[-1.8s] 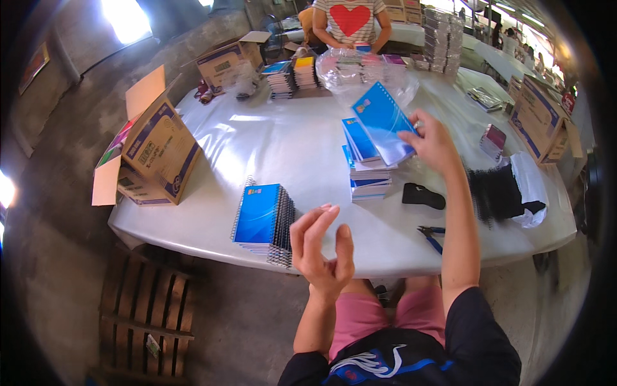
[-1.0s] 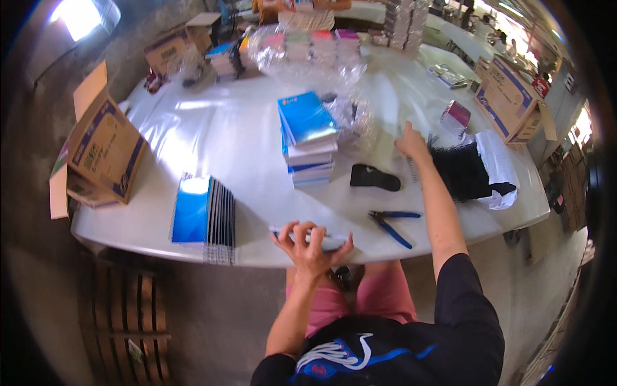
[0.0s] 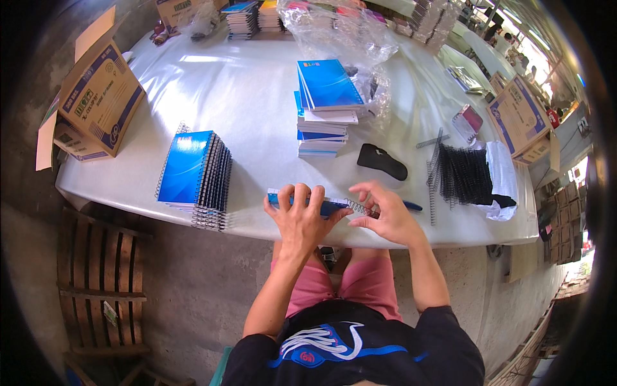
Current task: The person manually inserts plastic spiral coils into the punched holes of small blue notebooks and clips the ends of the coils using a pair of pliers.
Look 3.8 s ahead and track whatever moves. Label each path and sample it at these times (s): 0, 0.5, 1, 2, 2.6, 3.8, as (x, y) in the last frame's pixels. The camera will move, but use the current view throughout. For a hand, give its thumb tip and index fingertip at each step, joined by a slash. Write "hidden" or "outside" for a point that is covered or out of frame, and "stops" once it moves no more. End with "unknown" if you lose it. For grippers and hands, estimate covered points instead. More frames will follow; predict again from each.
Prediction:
small blue notebook: (308, 204) (310, 207) (314, 211) (322, 206) (330, 206) (324, 186)
black rubber pad: (382, 161) (377, 156) (350, 199) (316, 188) (360, 170) (360, 170)
blue-handled pliers: (411, 206) (411, 206) (411, 206) (411, 206) (387, 210) (328, 246)
black spiral coil: (361, 207) (371, 219) (369, 225) (339, 209) (337, 192) (332, 177)
left hand: (345, 210)/(321, 195) (343, 215)/(313, 200) (337, 221)/(313, 205) (337, 216)/(293, 179) (307, 192)/(298, 181) (311, 206)/(303, 190)
right hand: (357, 206)/(353, 188) (391, 169)/(382, 154) (366, 206)/(361, 203) (332, 192)/(317, 181) (384, 221)/(393, 194) (339, 248)/(329, 225)

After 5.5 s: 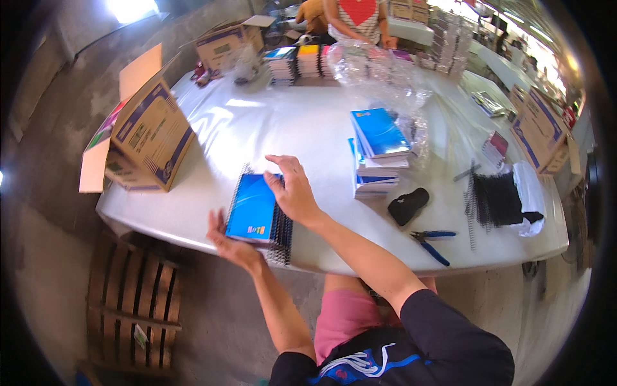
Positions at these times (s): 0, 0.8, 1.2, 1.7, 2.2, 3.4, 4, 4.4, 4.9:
small blue notebook: (380, 132) (364, 157) (371, 243) stops
black spiral coil: (470, 220) (470, 220) (470, 220) (471, 204) (457, 207) (457, 225) (457, 225) (457, 225) (431, 235)
black spiral coil: (466, 174) (466, 174) (466, 174) (466, 174) (466, 174) (455, 172) (458, 161) stops
left hand: (206, 235)/(212, 214) (345, 254)/(320, 239) (402, 251)/(382, 236) (399, 244)/(383, 240) (401, 244)/(387, 238) (400, 246)/(386, 238) (404, 245)/(390, 236) (398, 246)/(386, 236) (400, 249)/(386, 235)
right hand: (270, 174)/(270, 158) (384, 173)/(388, 153) (431, 221)/(436, 196) (465, 187)/(462, 175) (450, 213)/(454, 182) (450, 156)/(462, 147) (460, 150)/(467, 140) (442, 210)/(429, 197) (411, 243)/(408, 234)

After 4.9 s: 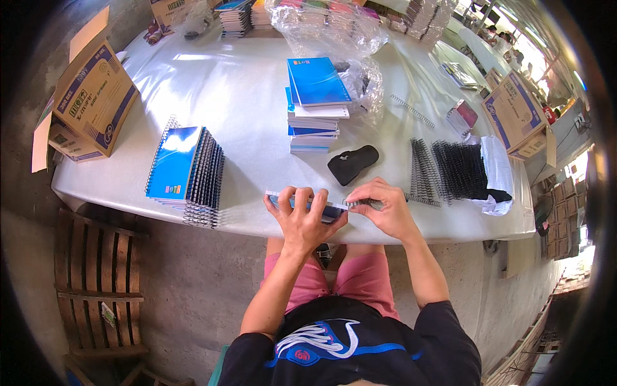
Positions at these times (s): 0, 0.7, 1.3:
black spiral coil: (371, 201) (379, 197) (360, 218)
right hand: (353, 207)/(349, 197) (357, 221)/(345, 194) (369, 168)/(358, 159)

